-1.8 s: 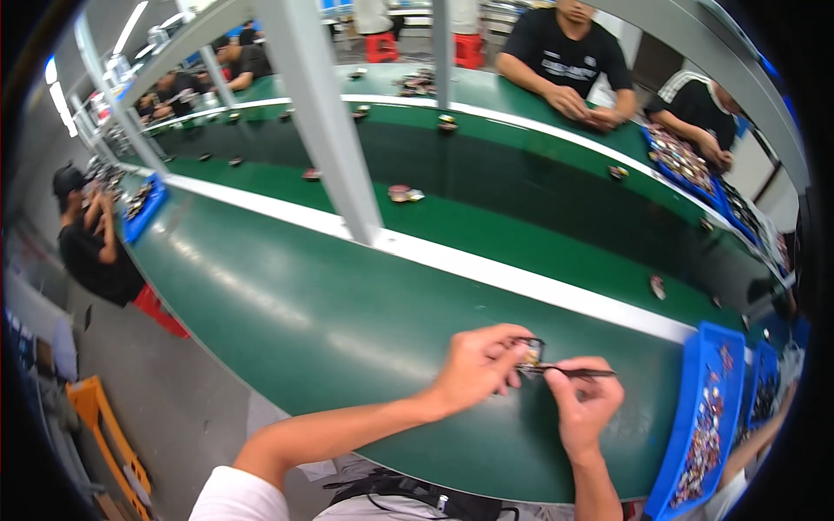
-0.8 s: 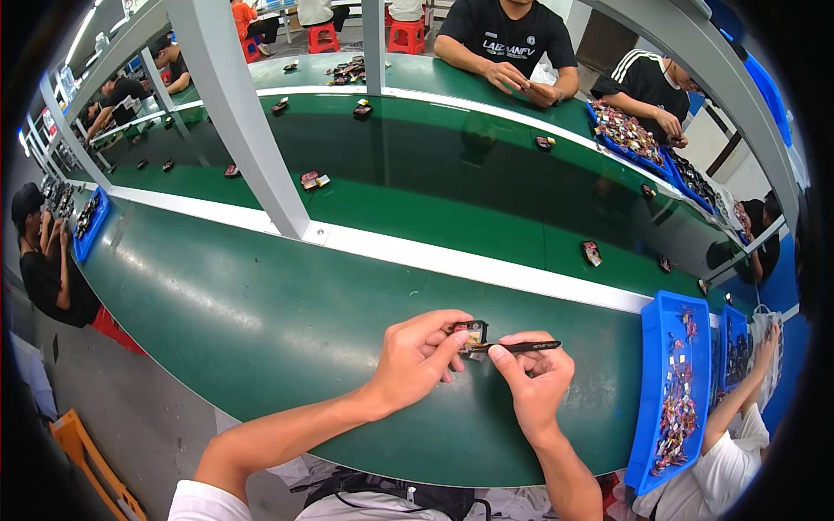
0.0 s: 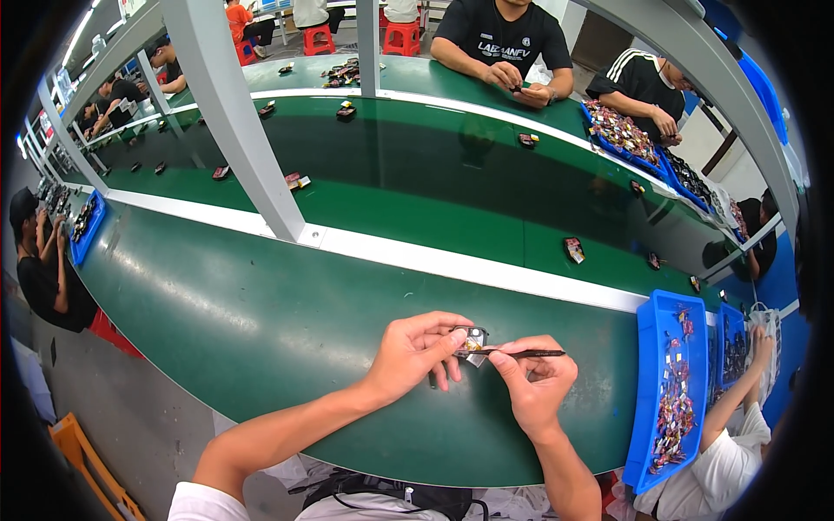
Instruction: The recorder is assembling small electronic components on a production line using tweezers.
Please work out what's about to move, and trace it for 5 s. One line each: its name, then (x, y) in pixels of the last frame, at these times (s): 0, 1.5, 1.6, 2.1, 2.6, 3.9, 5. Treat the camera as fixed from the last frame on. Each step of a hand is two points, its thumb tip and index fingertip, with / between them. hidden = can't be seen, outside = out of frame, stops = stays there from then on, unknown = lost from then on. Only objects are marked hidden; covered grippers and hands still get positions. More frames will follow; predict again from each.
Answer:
black tweezers: (515, 353) (537, 363) (539, 364) (543, 370) (545, 378) (547, 363) (536, 369)
small black electronic module: (472, 344) (558, 357) (564, 358) (585, 360) (600, 363) (513, 252) (464, 223)
small black electronic module: (573, 249) (573, 249) (573, 249) (573, 249) (573, 249) (573, 249) (509, 278)
left hand: (460, 335)/(471, 325) (485, 342)/(495, 328) (487, 342)/(497, 328) (494, 343)/(502, 328) (502, 347)/(510, 332) (437, 221)/(436, 219) (476, 249)/(466, 250)
right hand: (496, 352)/(504, 346) (516, 363)/(527, 358) (518, 363)/(530, 359) (521, 368)/(534, 363) (525, 372)/(531, 373) (530, 359)/(543, 355) (515, 369)/(527, 366)

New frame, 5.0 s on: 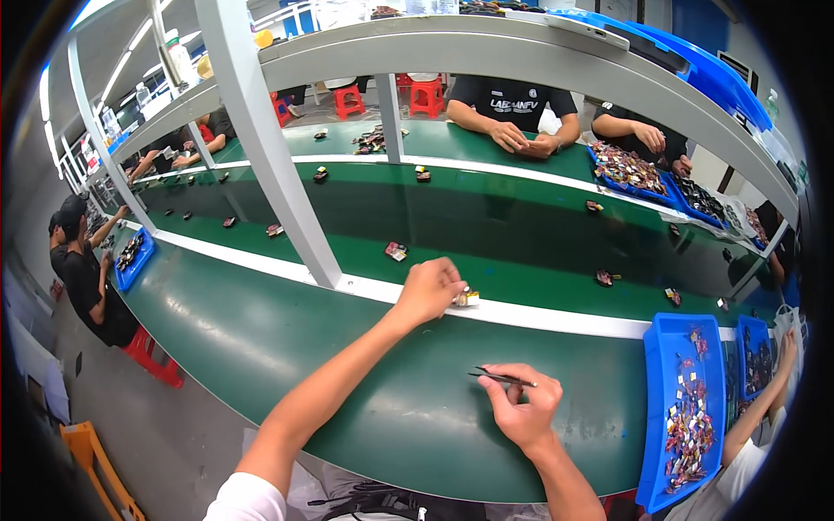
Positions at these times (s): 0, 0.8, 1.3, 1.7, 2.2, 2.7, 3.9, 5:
black tweezers: (503, 378) (504, 378) (511, 376) (517, 377) (521, 391) (525, 393) (531, 404) (511, 407)
small black electronic module: (464, 297) (465, 364) (471, 365) (477, 371) (484, 376) (489, 377) (501, 385) (484, 390)
left hand: (462, 286)/(455, 288) (461, 364)/(461, 360) (464, 372)/(465, 360) (469, 371)/(471, 361) (474, 370)/(484, 367) (476, 371)/(487, 365) (492, 372)/(501, 369) (486, 387)/(487, 377)
right hand: (486, 378)/(493, 374) (491, 380)/(499, 374) (496, 378)/(503, 372) (502, 379)/(507, 373) (500, 390)/(509, 388) (504, 392)/(513, 390) (512, 400)/(514, 403) (499, 401)/(501, 403)

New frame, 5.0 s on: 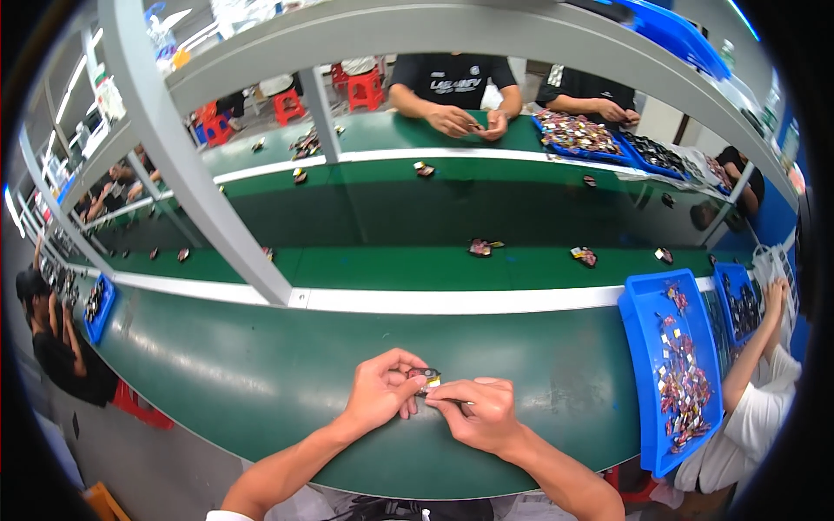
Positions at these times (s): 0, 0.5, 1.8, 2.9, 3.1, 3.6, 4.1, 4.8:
black tweezers: (450, 399) (443, 377) (447, 384) (449, 383) (455, 369) (456, 366) (454, 363) (448, 363)
small black electronic module: (427, 382) (354, 245) (317, 250) stops
small black electronic module: (481, 247) (481, 247) (481, 247) (406, 260) (403, 317) (415, 363) stops
left hand: (424, 379)/(425, 369) (354, 242)/(337, 233) unknown
right hand: (437, 394)/(437, 396) (432, 377)/(437, 375) (431, 383)/(438, 379) (430, 384)/(439, 379) (438, 376)/(446, 368) (443, 369)/(449, 363) (441, 368)/(447, 361) (432, 367)/(438, 361)

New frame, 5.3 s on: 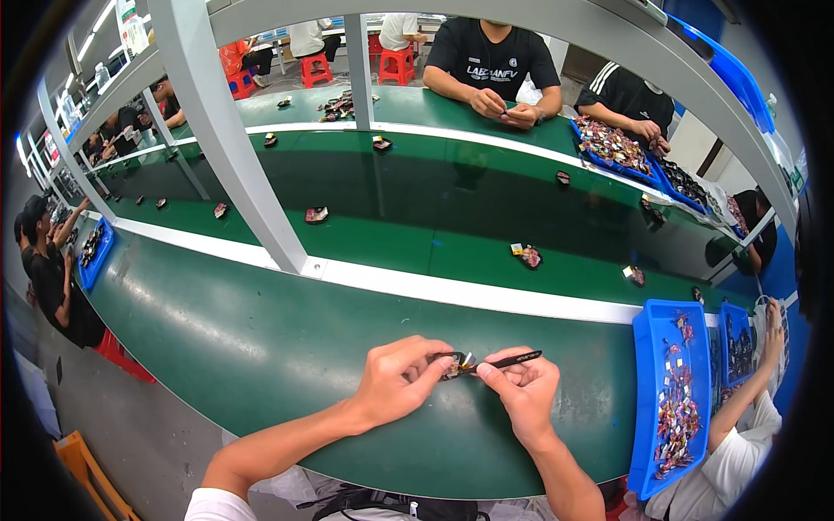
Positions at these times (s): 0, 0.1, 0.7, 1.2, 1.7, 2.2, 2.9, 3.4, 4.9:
black tweezers: (504, 362) (503, 362) (500, 361) (491, 381) (487, 386) (479, 379) (473, 389) (469, 396) (456, 386)
small black electronic module: (455, 365) (455, 365) (451, 364) (451, 364) (448, 362) (445, 367) (443, 369) (444, 369) (434, 363)
left hand: (444, 360)/(445, 350) (444, 362)/(446, 352) (440, 357)/(448, 349) (436, 353)/(450, 349) (434, 352)/(446, 346) (430, 353)/(442, 349) (430, 355)/(441, 349) (436, 366)/(442, 349) (426, 359)/(430, 351)
right hand: (483, 366)/(488, 358) (483, 367)/(488, 359) (480, 365)/(486, 359) (467, 378)/(476, 376) (462, 381)/(470, 380) (458, 381)/(468, 371) (453, 387)/(458, 384) (451, 383)/(450, 391) (439, 381)/(441, 383)

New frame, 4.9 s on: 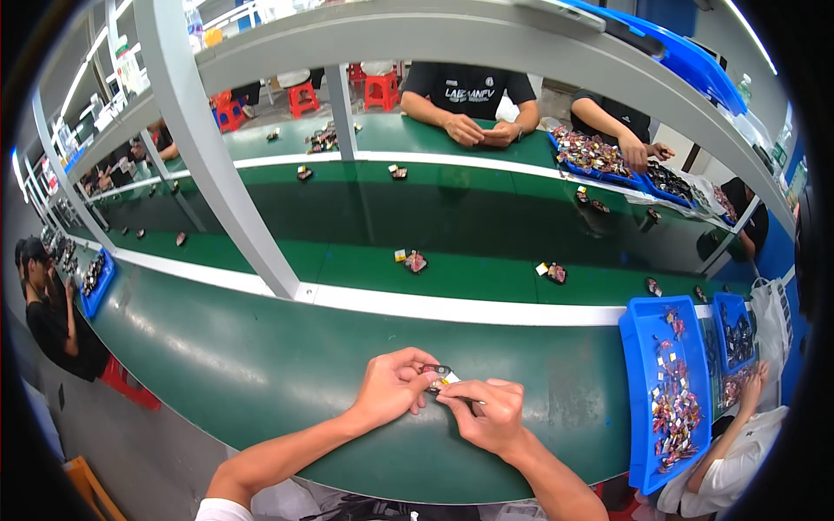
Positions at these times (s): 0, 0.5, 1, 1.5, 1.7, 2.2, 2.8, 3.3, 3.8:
black tweezers: (463, 397) (462, 381) (458, 386) (462, 387) (465, 381) (472, 381) (472, 385) (481, 378) (485, 375)
small black electronic module: (439, 379) (450, 266) (427, 265) stops
small black electronic module: (413, 262) (413, 262) (406, 262) (410, 258) (426, 312) (426, 377) stops
left hand: (433, 375)/(435, 368) (446, 260)/(437, 254) (383, 254)/(379, 268) (393, 249)/(387, 259) (396, 298)/(397, 300) (420, 373)/(426, 363) (425, 379)/(428, 372) (427, 382)/(436, 372) (426, 376)/(437, 366)
right hand: (446, 393)/(449, 395) (449, 378)/(457, 376) (445, 384)/(451, 384) (448, 386)/(455, 385) (451, 385)/(459, 381) (462, 384)/(469, 380) (457, 389)/(463, 380) (458, 386)/(464, 381) (465, 382)/(470, 375)

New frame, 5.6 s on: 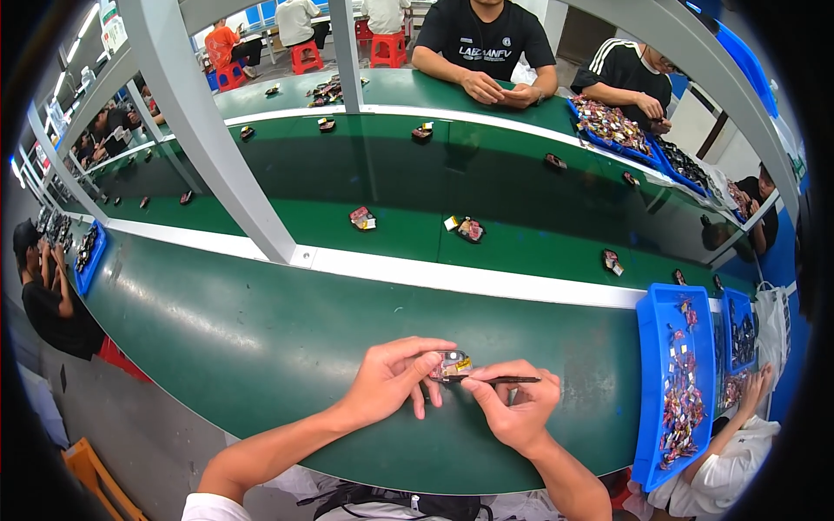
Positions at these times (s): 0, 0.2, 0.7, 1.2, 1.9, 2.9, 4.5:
black tweezers: (499, 379) (498, 383) (496, 384) (497, 383) (490, 385) (505, 364) (505, 352)
small black electronic module: (451, 366) (452, 364) (450, 365) (451, 364) (448, 365) (464, 288) (468, 236)
small black electronic module: (468, 229) (468, 229) (468, 229) (468, 229) (468, 229) (468, 229) (445, 337)
left hand: (435, 355)/(453, 347) (436, 355)/(453, 344) (435, 357)/(452, 345) (434, 356)/(451, 346) (432, 355)/(450, 347) (462, 285)/(461, 277) (412, 309)/(412, 308)
right hand: (469, 379)/(480, 374) (470, 380)/(479, 378) (468, 382)/(477, 380) (467, 382)/(478, 377) (461, 384)/(473, 382) (485, 359)/(495, 354) (484, 358)/(491, 350)

